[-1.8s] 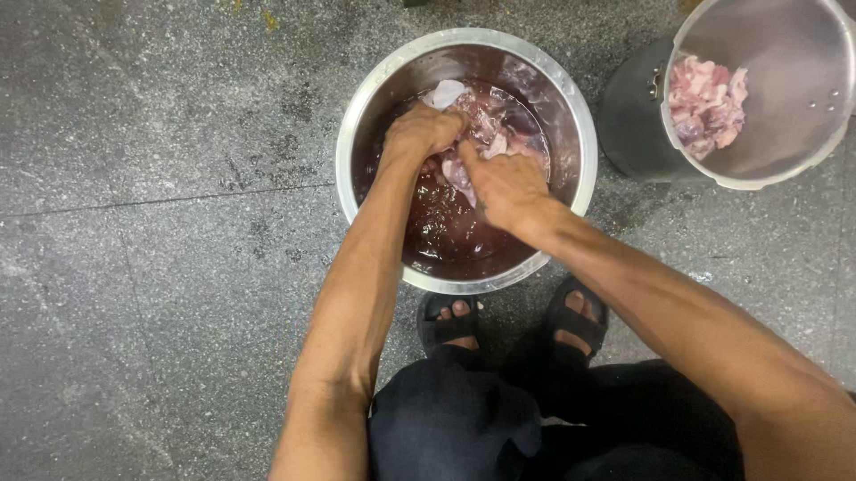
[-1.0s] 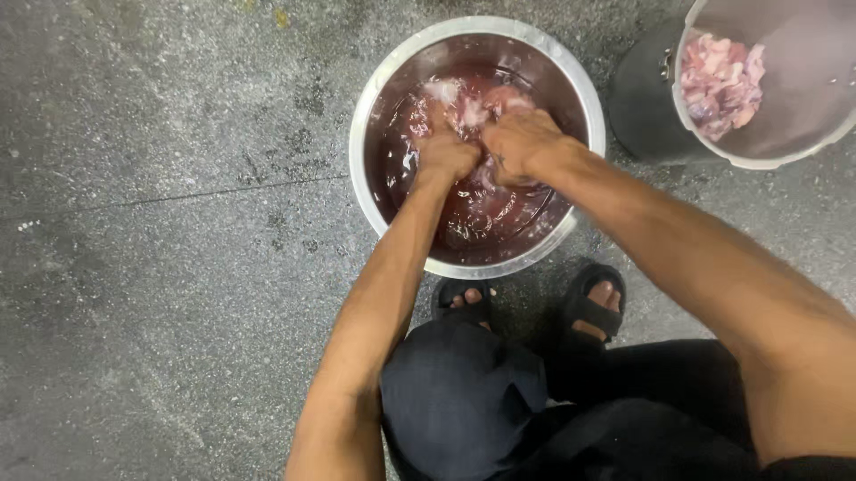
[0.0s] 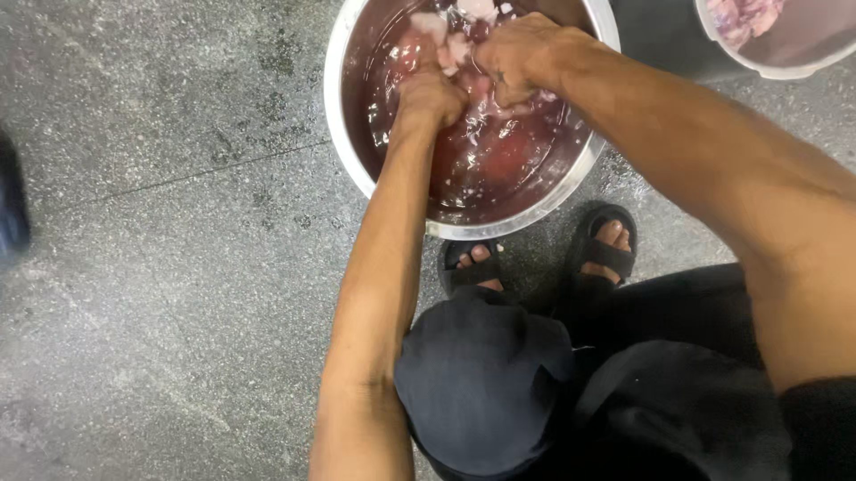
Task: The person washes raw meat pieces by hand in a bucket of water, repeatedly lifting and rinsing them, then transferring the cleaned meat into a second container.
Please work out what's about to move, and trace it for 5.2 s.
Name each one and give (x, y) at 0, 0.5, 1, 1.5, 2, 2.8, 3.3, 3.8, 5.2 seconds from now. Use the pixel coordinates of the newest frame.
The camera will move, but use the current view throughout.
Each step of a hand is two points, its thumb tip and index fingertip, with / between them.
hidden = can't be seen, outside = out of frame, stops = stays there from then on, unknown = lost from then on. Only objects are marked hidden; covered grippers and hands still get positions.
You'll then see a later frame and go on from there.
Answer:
large pink raw meat piece: hidden (495, 82) (502, 110) (497, 83) (482, 90) (465, 71) (473, 72) (475, 73) (721, 35)
bunch of raw meat pieces: (465, 60) (460, 28) (458, 39) (489, 36) (495, 41) (500, 128) (498, 134) (490, 131) (459, 106)
left hand: (456, 97)/(421, 45) (447, 62)/(436, 10) (504, 151)/(464, 37) (485, 115)/(473, 50) (478, 122)/(462, 34) (478, 105)/(436, 40) (468, 101)/(452, 47) (451, 93)/(465, 41) (515, 125)/(522, 73)
right hand: (523, 106)/(509, 90) (511, 86)/(482, 41) (481, 87)/(477, 73) (489, 77)/(501, 91) (497, 123)/(513, 107) (482, 92)/(505, 93) (497, 87)/(516, 96) (506, 83)/(528, 95) (744, 64)/(725, 49)

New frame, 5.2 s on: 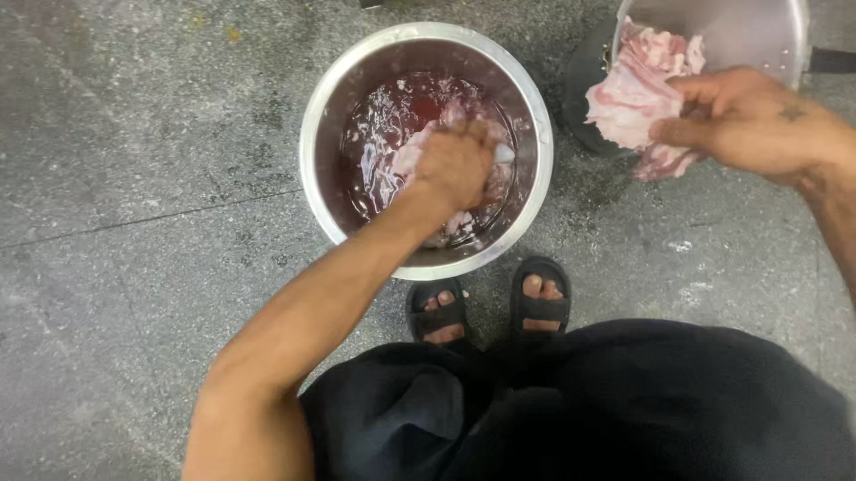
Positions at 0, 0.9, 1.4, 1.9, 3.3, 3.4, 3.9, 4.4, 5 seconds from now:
large pink raw meat piece: (637, 110) (508, 73) (625, 39) hidden hidden hidden hidden hidden hidden
bunch of raw meat pieces: (435, 158) (441, 124) (445, 163) (435, 153) (412, 147) (408, 144) (398, 134) (392, 110) (408, 146)
left hand: (481, 175)/(487, 133) (460, 141)/(438, 55) (395, 144)/(421, 108) (407, 150)/(394, 107) (414, 174)/(372, 96) (411, 171)/(376, 109) (397, 152)/(373, 118) (395, 154)/(371, 133) (382, 117)/(377, 85)
right hand: (654, 132)/(643, 120) (531, 90)/(496, 71) (657, 27)/(605, 32) (706, 9)/outside (449, 165)/(412, 116) (443, 161)/(407, 117) (424, 147)/(401, 103) (439, 109)/(426, 93) (446, 128)/(460, 119)

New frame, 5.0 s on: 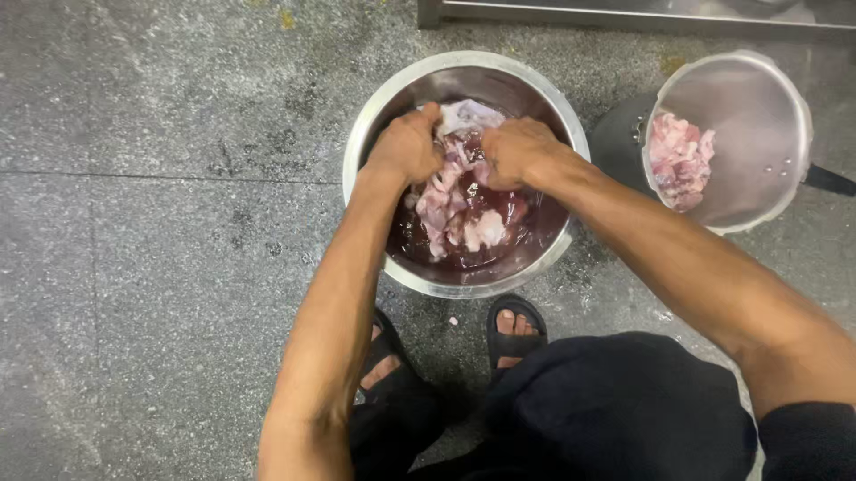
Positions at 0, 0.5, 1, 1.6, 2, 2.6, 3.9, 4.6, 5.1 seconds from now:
handful of pale pink raw meat: hidden hidden hidden (509, 232) (499, 162) (483, 157) (491, 163) hidden hidden
bunch of raw meat pieces: (452, 180) (452, 189) (459, 187) (462, 174) (425, 145) (425, 145) (425, 145) (445, 187) (450, 190)
left hand: (435, 148)/(437, 119) (428, 158)/(429, 129) (440, 151)/(435, 118) (448, 133)/(449, 104) (499, 177)/(479, 123) (441, 149)/(445, 122) (447, 164)/(483, 140) (449, 198)/(417, 139) (446, 184)/(433, 145)
right hand: (490, 174)/(503, 170) (507, 231)/(507, 226) (518, 233)/(512, 232) (517, 249)/(489, 249) (514, 167)/(488, 116) (511, 143)/(495, 128) (523, 137)/(493, 130) (461, 147)/(486, 147) (449, 158)/(467, 170)

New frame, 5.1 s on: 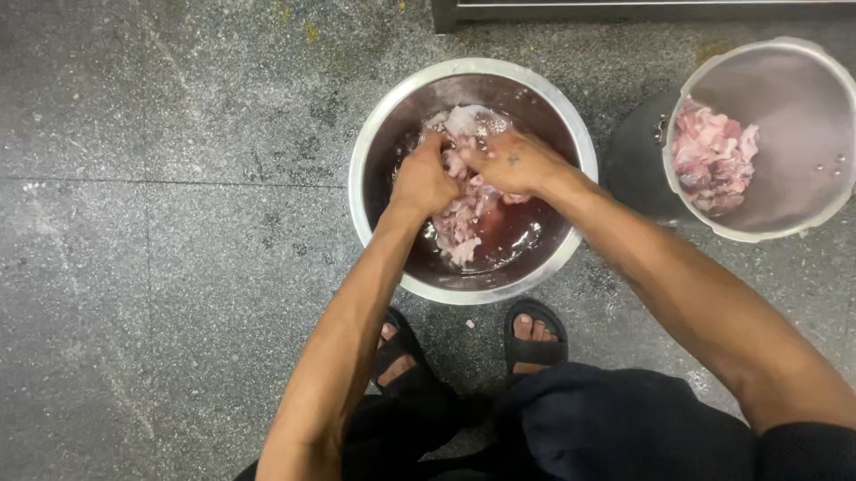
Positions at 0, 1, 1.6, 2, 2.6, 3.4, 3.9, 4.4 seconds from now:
bunch of raw meat pieces: (465, 187) (468, 181) (463, 198) (462, 200) (450, 205) stops
left hand: (461, 182)/(447, 142) (453, 167)/(442, 153) (445, 186)/(459, 119) (446, 188)/(462, 136) (454, 201)/(469, 170) (432, 208)/(460, 178) (442, 215)/(451, 177) (431, 199)/(451, 172)
right hand: (463, 156)/(483, 166) (469, 162)/(485, 118) (473, 206)/(488, 205) (467, 207)/(485, 203) (488, 228)/(479, 178) (486, 224)/(484, 196) (476, 235)/(487, 208) (490, 223)/(480, 201)

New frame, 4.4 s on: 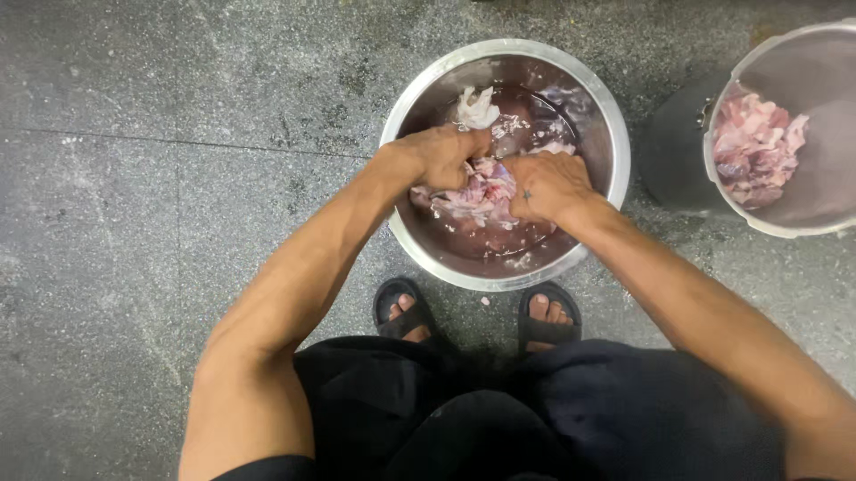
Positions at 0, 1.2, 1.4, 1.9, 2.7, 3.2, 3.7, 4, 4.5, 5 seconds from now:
small pink raw meat piece: hidden hidden (486, 167) outside hidden hidden hidden hidden hidden hidden
bunch of raw meat pieces: (481, 191) (487, 157) (511, 128) (514, 154) (514, 147) (491, 146) (509, 148) (523, 138) (515, 117) (491, 112)
left hand: (459, 179)/(483, 151) (467, 169)/(473, 137) (477, 146)/(481, 111) (494, 156)/(495, 93) (493, 147)/(488, 123) (485, 124)/(492, 119) (497, 165)/(500, 116) (520, 203)/(506, 112) (497, 176)/(509, 82) (467, 157)/(484, 87)
right hand: (520, 206)/(511, 182) (532, 162)/(518, 139) (464, 191)/(472, 157) outside (535, 174)/(543, 138) (484, 180)/(519, 100) (517, 188)/(553, 102) (516, 164)/(536, 143) (510, 137)/(541, 100) (486, 140)/(505, 104)

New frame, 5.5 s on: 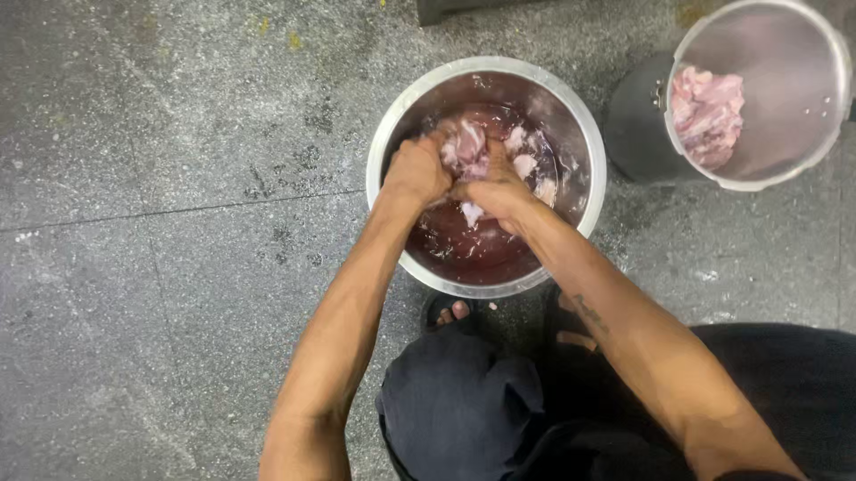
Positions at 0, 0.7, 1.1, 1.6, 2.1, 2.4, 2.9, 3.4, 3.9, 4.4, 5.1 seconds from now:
bunch of raw meat pieces: (467, 154) (454, 172) (463, 169) (465, 173) (459, 177) (461, 184) (470, 182) (466, 190) (466, 185) (462, 178) (453, 163)
left hand: (440, 172)/(438, 138) (447, 178)/(441, 141) (441, 175)/(441, 155) (444, 181)/(451, 149) (441, 180)/(446, 157) (443, 187)/(449, 153) (451, 188)/(459, 167) (449, 186)/(449, 175) (451, 185)/(459, 164) (440, 167)/(436, 147) (439, 176)/(423, 153)
right hand: (460, 191)/(475, 148) (455, 176)/(453, 140) (466, 166)/(460, 150) (466, 177)/(463, 149) (469, 174)/(463, 163) (472, 177)/(458, 158) (490, 183)/(471, 163) (492, 187)/(467, 164) (493, 178)/(480, 165) (479, 163)/(505, 165) (467, 188)/(478, 180)

